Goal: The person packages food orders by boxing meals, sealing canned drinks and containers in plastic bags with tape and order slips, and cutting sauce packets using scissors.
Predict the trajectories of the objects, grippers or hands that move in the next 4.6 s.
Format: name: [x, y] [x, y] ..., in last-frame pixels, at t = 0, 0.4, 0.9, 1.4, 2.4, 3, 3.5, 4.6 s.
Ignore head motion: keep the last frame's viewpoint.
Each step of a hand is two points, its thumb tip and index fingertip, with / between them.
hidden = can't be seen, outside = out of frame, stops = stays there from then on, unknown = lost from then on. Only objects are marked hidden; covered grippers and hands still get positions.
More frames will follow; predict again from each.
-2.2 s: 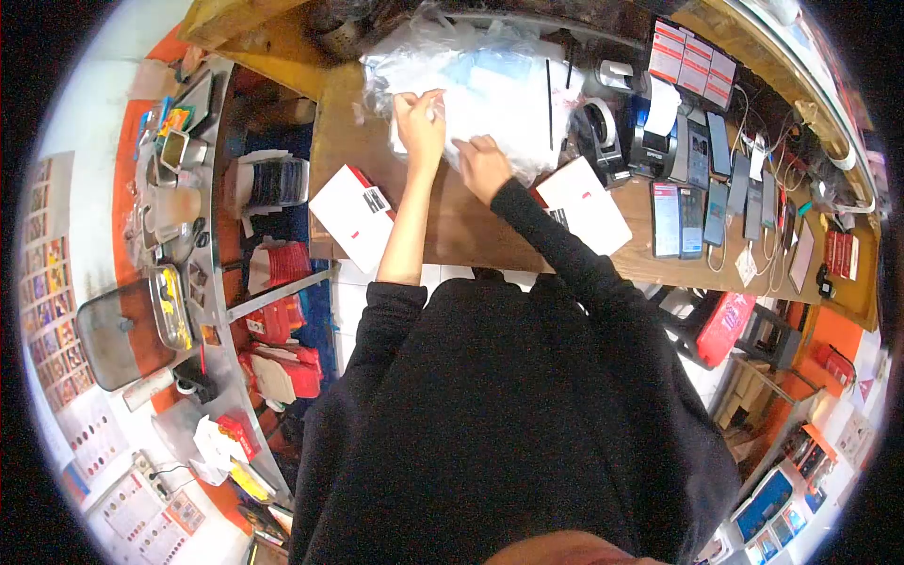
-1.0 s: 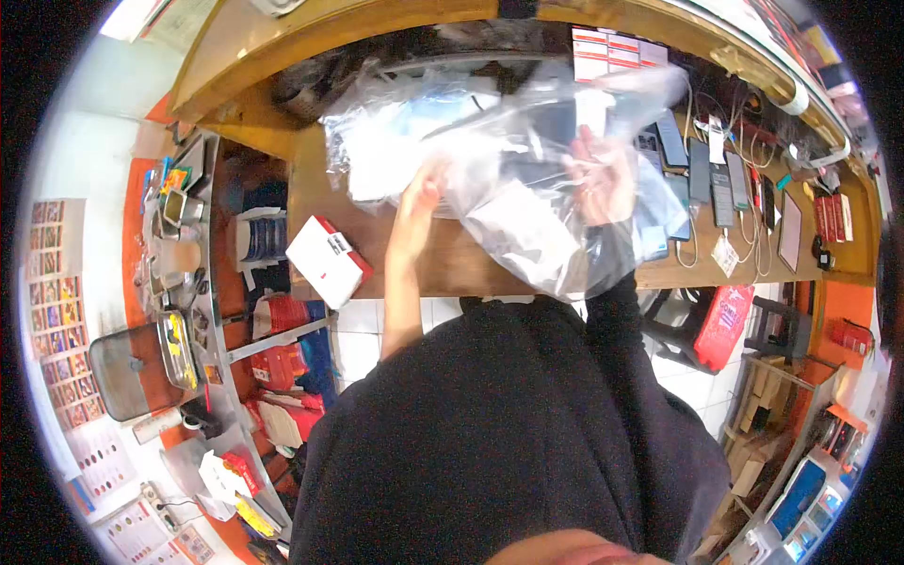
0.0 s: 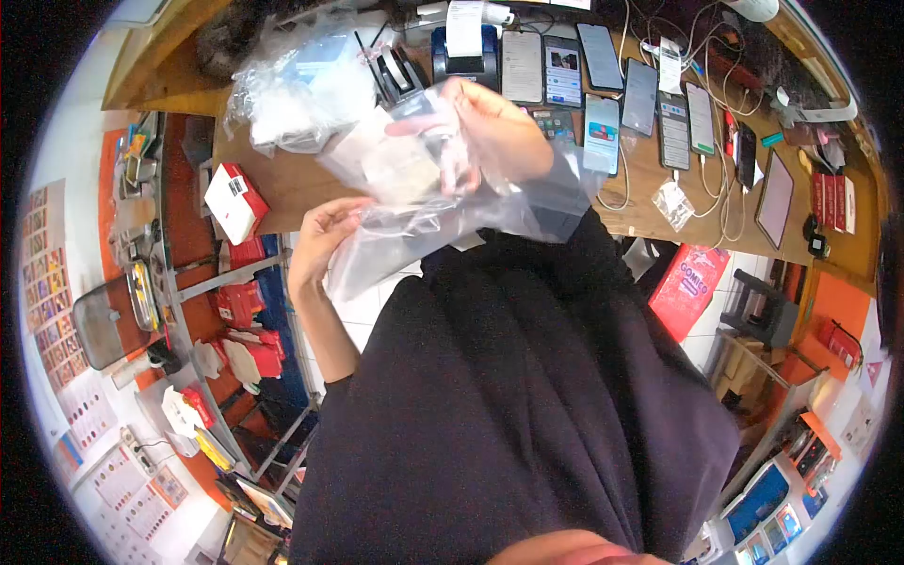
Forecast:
red and white meal box: [384, 158] [384, 158] [384, 158] [384, 158] [384, 158] [356, 188] [474, 62] [349, 174]
clear plastic bag: [445, 198] [419, 251] [399, 260] [422, 271] [231, 309] [230, 332] [259, 193] [257, 214]
left hand: [361, 221]/[364, 214] [361, 287]/[377, 270] [344, 281]/[344, 281] [341, 284]/[339, 301] [226, 317]/[220, 322] [200, 344]/[203, 346] [260, 177]/[260, 129] [239, 241]/[236, 213]
right hand: [458, 95]/[444, 114] [407, 180]/[398, 200] [510, 158]/[511, 159] [498, 233]/[502, 225] [355, 234]/[357, 194] [361, 189]/[300, 194] [419, 136]/[452, 41] [391, 204]/[342, 148]

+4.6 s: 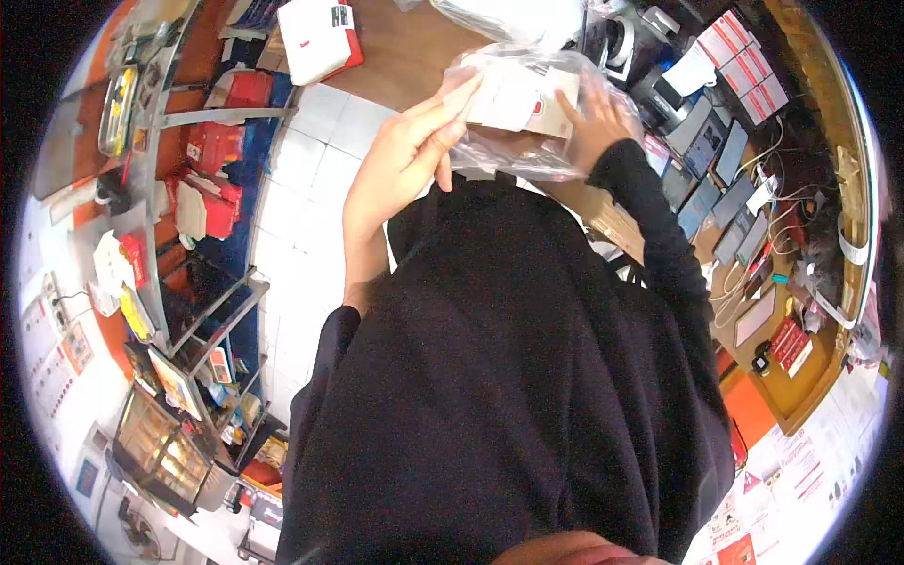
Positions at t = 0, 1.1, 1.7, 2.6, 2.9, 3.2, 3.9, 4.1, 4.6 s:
red and white meal box: [520, 99] [498, 94] stops
clear plastic bag: [530, 116] outside [521, 74] [544, 126] [589, 140] [587, 138] [488, 111] [493, 128] [482, 101]
left hand: [458, 120]/[478, 80] [409, 21]/outside [449, 14]/outside [473, 98]/[491, 85] [485, 80]/[470, 71] [619, 137]/[624, 123] [531, 125]/[476, 74] [520, 110]/[474, 70] [508, 92]/[478, 67]
right hand: [564, 168]/[561, 84] outside [511, 56]/[495, 39] [569, 127]/[562, 105] [676, 247]/[687, 212] [617, 171]/[706, 96] [466, 95]/[465, 62] [481, 131]/[453, 102] [635, 4]/[635, 8]

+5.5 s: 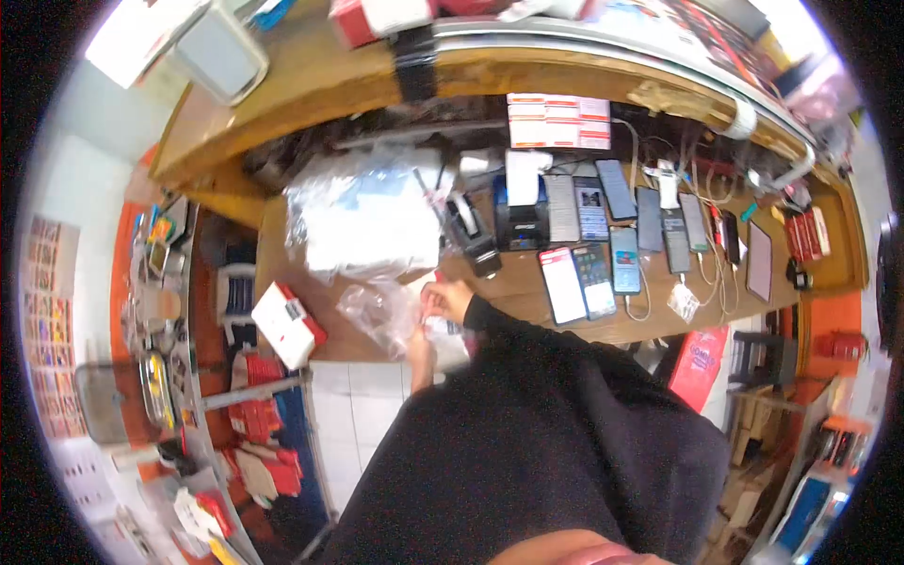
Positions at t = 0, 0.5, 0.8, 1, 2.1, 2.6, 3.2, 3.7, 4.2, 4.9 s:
red and white meal box: [431, 307] [431, 307] [431, 307] [431, 307] [431, 307] [431, 307] [431, 307] [431, 307] [431, 307] [406, 303]
clear plastic bag: [395, 314] [397, 318] [433, 312] [440, 314] [421, 307] [413, 310] [422, 319] [422, 316] [424, 313] [387, 301]
left hand: [419, 318]/[427, 325] [419, 310]/[424, 308] [426, 319]/[413, 314] [426, 322]/[417, 318] [429, 323]/[411, 330] [422, 344]/[417, 340] [425, 319]/[423, 317] [425, 322]/[424, 320] [420, 326]/[421, 324] [462, 317]/[436, 293]
right hand: [426, 313]/[429, 304] [453, 299]/[453, 295] [434, 317]/[432, 309] [448, 312]/[446, 306] [433, 330]/[426, 324] [428, 328]/[420, 324] [431, 315]/[429, 312] [432, 319]/[428, 315] [433, 326]/[431, 323] [726, 135]/[731, 135]

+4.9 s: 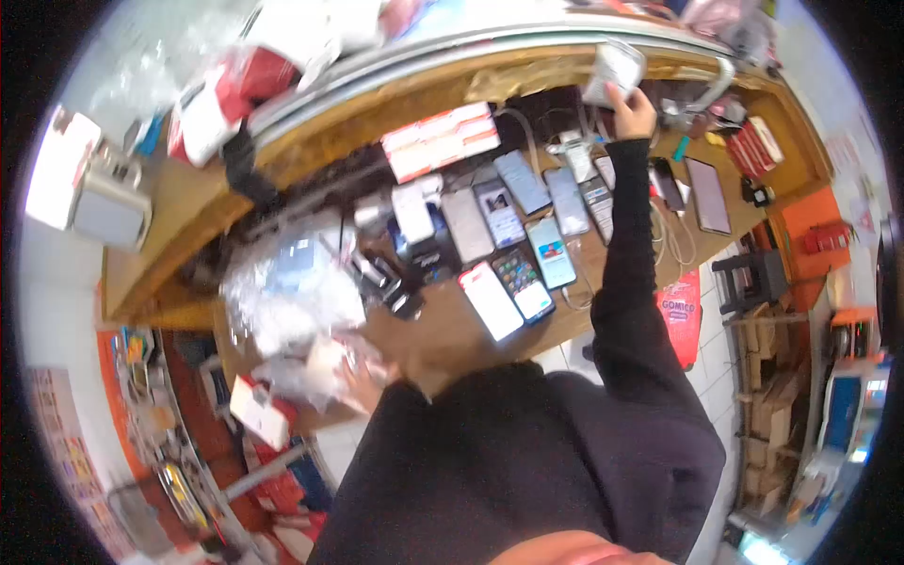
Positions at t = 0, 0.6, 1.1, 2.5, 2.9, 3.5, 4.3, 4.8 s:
red and white meal box: [343, 367] [341, 376] [341, 376] [391, 293] outside hidden hidden hidden
clear plastic bag: [325, 371] [328, 379] [328, 379] [357, 272] outside hidden hidden hidden
clear plastic bag: hidden hidden hidden hidden hidden [291, 336] [251, 347] [361, 338]
white printed order slip: [616, 68] [413, 341] [412, 338] [439, 318] outside hidden hidden hidden
left hand: [393, 368]/[362, 354] [397, 336]/[400, 326] [423, 349]/[425, 341] [325, 425]/[336, 396] [299, 326]/[304, 315] [297, 296]/[295, 273] [307, 315]/[285, 299] [275, 378]/[317, 332]
right hand: [606, 87]/[616, 84] [386, 296]/[392, 293] [422, 339]/[446, 335] [401, 334]/[391, 286] outside [280, 346]/[269, 353] [272, 386]/[257, 350] [391, 275]/[382, 277]

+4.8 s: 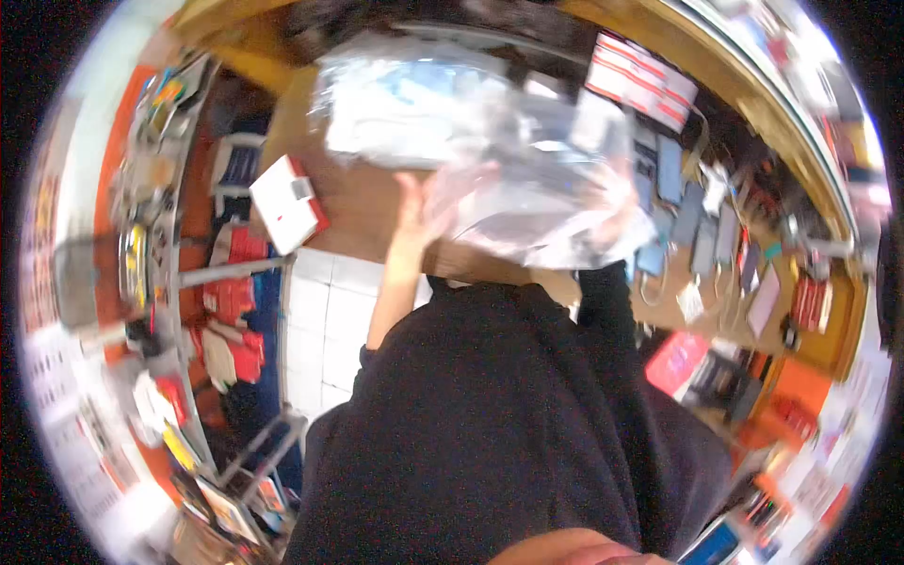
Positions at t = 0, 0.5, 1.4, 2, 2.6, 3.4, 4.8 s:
red and white meal box: [288, 203] [288, 203] [288, 203] [288, 203] [288, 203] [288, 203] [439, 196]
clear plastic bag: [537, 198] [610, 232] [663, 242] [642, 212] [539, 240] [407, 276] [395, 244]
left hand: [403, 175]/[477, 158] [495, 226]/[495, 215] [583, 217]/[579, 230] [577, 178]/[566, 152] [502, 254]/[504, 244] [392, 271]/[373, 260] [364, 200]/[371, 184]
right hand: [606, 167]/[591, 160] [690, 228]/[680, 227] [709, 275]/[711, 276] [699, 255]/[698, 233] [555, 277]/[548, 268] [289, 224]/[302, 180] [427, 207]/[460, 159]

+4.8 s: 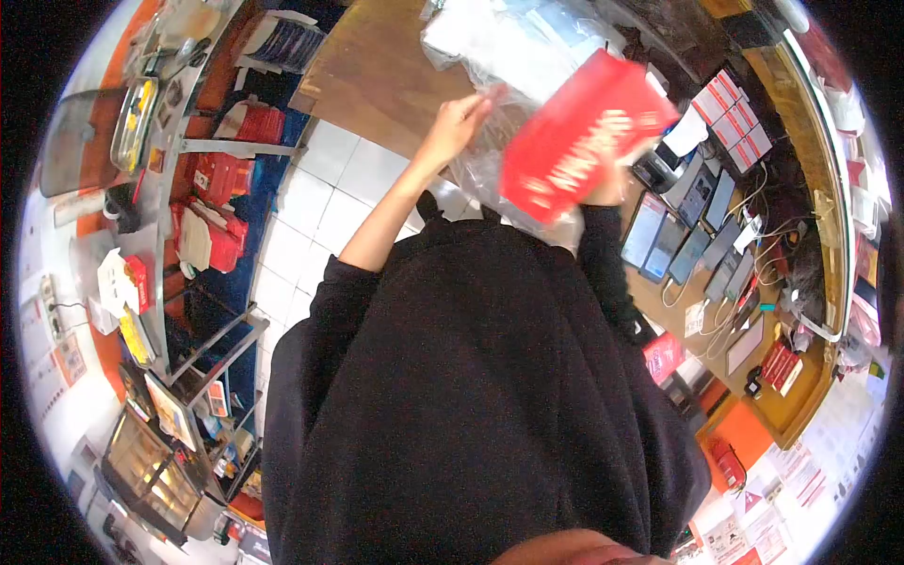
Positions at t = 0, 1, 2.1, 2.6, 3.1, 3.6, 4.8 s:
red and white meal box: [586, 137] [526, 165] stops
clear plastic bag: [501, 162] [529, 127] [505, 106] [535, 165] [544, 178] [560, 166] [508, 178]
left hand: [489, 104]/[497, 92] [456, 107]/[449, 128] [465, 44]/[492, 41] [501, 121]/[513, 115] [465, 133]/[476, 141] [625, 195]/[624, 190] [520, 166]/[515, 154]
right hand: [590, 144]/[619, 114] [602, 47]/[564, 43] [516, 103]/[514, 98] [534, 122]/[519, 132] [594, 265]/[629, 247] [583, 182]/[631, 125] [673, 87]/[670, 81]

